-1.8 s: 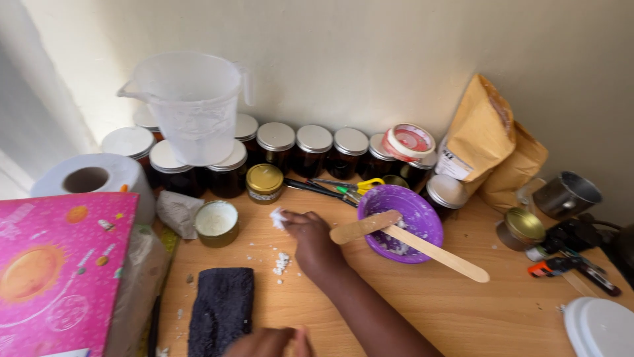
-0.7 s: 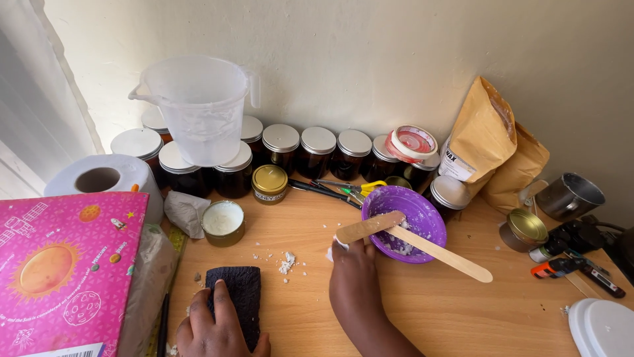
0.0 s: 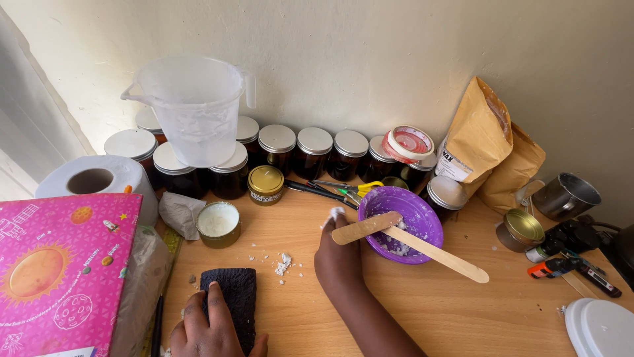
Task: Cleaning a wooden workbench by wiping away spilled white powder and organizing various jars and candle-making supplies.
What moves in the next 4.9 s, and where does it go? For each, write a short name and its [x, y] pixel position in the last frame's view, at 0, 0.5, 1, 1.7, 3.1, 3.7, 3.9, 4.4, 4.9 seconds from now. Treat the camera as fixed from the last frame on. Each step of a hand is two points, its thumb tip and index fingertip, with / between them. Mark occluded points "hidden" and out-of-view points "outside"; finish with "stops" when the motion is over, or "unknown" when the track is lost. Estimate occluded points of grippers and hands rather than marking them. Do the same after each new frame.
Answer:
dark grey folded towel: [234, 299] [234, 299] [235, 301] [213, 288] [239, 250] [218, 238] [182, 246] [117, 262] [76, 273]
crumpled white tissue: [336, 214] [315, 254] [273, 251] [323, 259] [311, 250] [308, 258] [329, 273] [253, 287] [206, 270]
left hand: [265, 341]/[210, 284] [254, 342]/[204, 283] [263, 343]/[210, 297] [215, 315]/[204, 303] [213, 226]/[229, 208] [200, 224]/[212, 205] [166, 233]/[184, 218] [103, 255]/[110, 244] [46, 282]/[80, 244]
right hand: [336, 242]/[334, 217] [329, 281]/[310, 255] [279, 268]/[276, 244] [324, 273]/[320, 252] [326, 274]/[303, 249] [323, 283]/[301, 258] [331, 298]/[318, 272] [261, 302]/[261, 262] [225, 286]/[212, 265]

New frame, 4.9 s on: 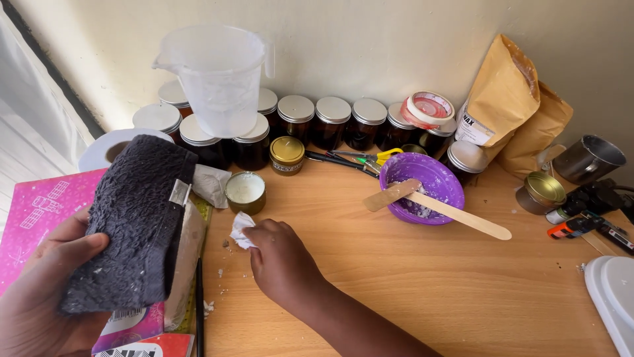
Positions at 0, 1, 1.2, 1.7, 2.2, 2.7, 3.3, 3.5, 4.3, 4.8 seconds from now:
dark grey folded towel: [134, 226] [132, 242] [129, 243] [134, 245] stops
crumpled white tissue: [242, 230] [210, 251] [210, 265] [242, 283] [242, 283] [242, 283] [218, 303] [217, 310] [210, 322] [212, 310]
black pen: [199, 307] [199, 307] [199, 307] [204, 351] [187, 341] [304, 218] [284, 194] stops
left hand: [103, 239]/[126, 207] [98, 259]/[125, 216] [98, 260]/[122, 213] [104, 260]/[130, 221] [104, 260]/[129, 223] [104, 259]/[122, 228] [105, 258]/[119, 230] [104, 258]/[127, 223] stops
right hand: [256, 249]/[242, 230] [228, 266]/[203, 267] [244, 269]/[205, 278] [205, 351]/[215, 340] [210, 324]/[192, 319] [278, 244]/[269, 226] [232, 292]/[218, 288] [214, 310]/[213, 286] [224, 320]/[209, 302] [234, 308]/[216, 302]

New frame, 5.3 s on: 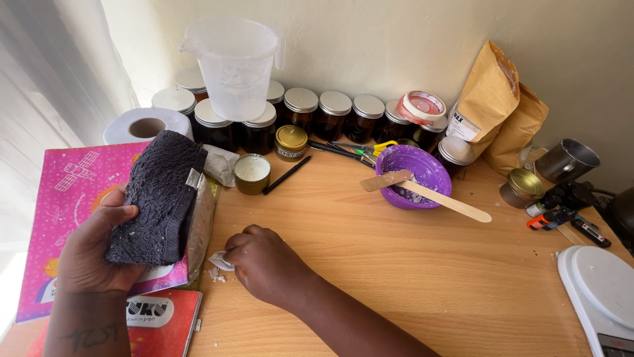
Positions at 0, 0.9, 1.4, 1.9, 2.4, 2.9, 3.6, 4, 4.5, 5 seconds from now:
dark grey folded towel: [158, 199] [159, 199] [158, 199] [161, 199] [162, 200] [163, 199] [161, 199] [164, 198] [164, 199] [213, 193]
crumpled white tissue: [222, 261] [206, 280] [212, 293] [209, 308] [234, 316] [239, 228] [237, 256] [266, 229] [276, 240] [269, 261]
pile of white wax crumbs: [280, 250] [280, 250] [280, 250] [280, 250] [280, 250] [280, 250] [280, 250] [282, 248] [278, 264] hidden
left hand: [133, 211]/[154, 182] [134, 210]/[157, 183] [134, 211]/[152, 183] [135, 210]/[154, 184] [136, 211]/[158, 182] [136, 210]/[156, 185] [138, 210]/[157, 184] [140, 210]/[157, 184] [141, 210]/[158, 185] [189, 199]/[197, 176]
right hand: [240, 262]/[223, 262] [231, 288]/[204, 294] [236, 291]/[211, 296] [216, 339]/[199, 337] [241, 330]/[260, 328] [263, 220]/[237, 238] [251, 264]/[239, 271] [293, 224]/[266, 243] [284, 248]/[270, 239] [253, 282]/[255, 244]

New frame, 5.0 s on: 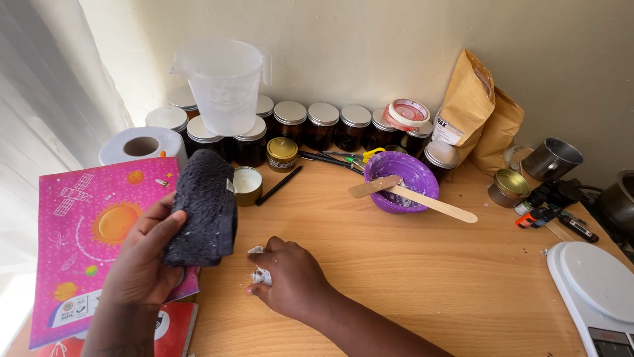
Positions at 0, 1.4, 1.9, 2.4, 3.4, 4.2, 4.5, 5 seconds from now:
dark grey folded towel: [205, 209] [160, 196] stops
crumpled white tissue: [261, 272] [241, 261] [276, 293] [258, 312] [268, 318] [278, 285] [264, 291] [261, 328]
left hand: [182, 216]/[190, 193] [139, 207]/[142, 182] [142, 208]/[147, 180] stops
right hand: [249, 292]/[249, 256] [243, 259]/[234, 264] [284, 279]/[272, 300] [261, 303]/[250, 308] [260, 309]/[244, 302] [280, 267]/[265, 277] [262, 287]/[254, 276] [279, 319]/[258, 326]

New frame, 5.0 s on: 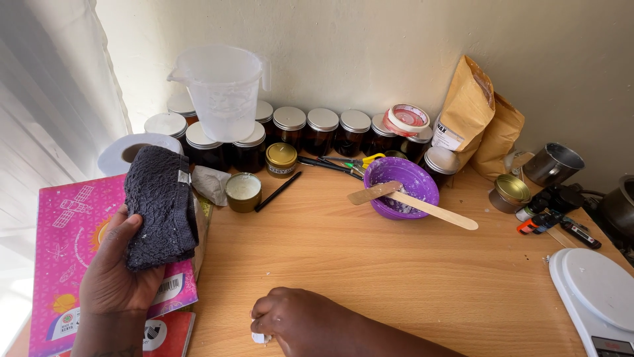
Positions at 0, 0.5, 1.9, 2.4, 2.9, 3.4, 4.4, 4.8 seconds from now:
crumpled white tissue: [260, 336] [281, 327] [304, 318] [270, 266] [247, 295] [316, 296] [233, 236] [214, 244]
right hand: [278, 327]/[257, 335] [278, 333]/[279, 334] [307, 324]/[296, 317] [272, 273]/[264, 270] [275, 305]/[256, 307] [317, 306]/[310, 305] [224, 238]/[227, 228] [210, 246]/[212, 236]

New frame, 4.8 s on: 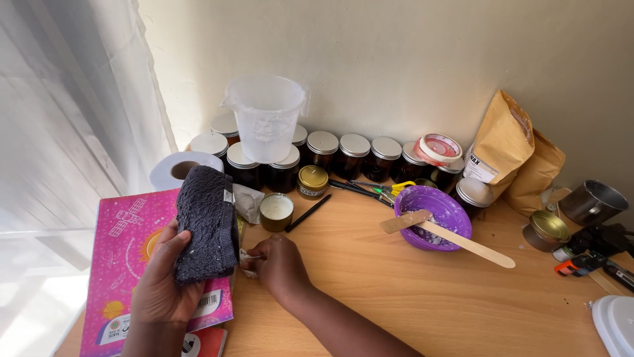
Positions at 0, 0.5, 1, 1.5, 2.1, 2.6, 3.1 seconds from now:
folded white tissue: [248, 202] [245, 201] [255, 174] [369, 251] [362, 264] [369, 261] [377, 286]
right hand: [244, 263]/[246, 253] [249, 205]/[252, 208] [266, 179]/[268, 178] [369, 283]/[357, 278] [384, 275]/[375, 260] [380, 254]/[392, 261] [389, 311]/[372, 288]

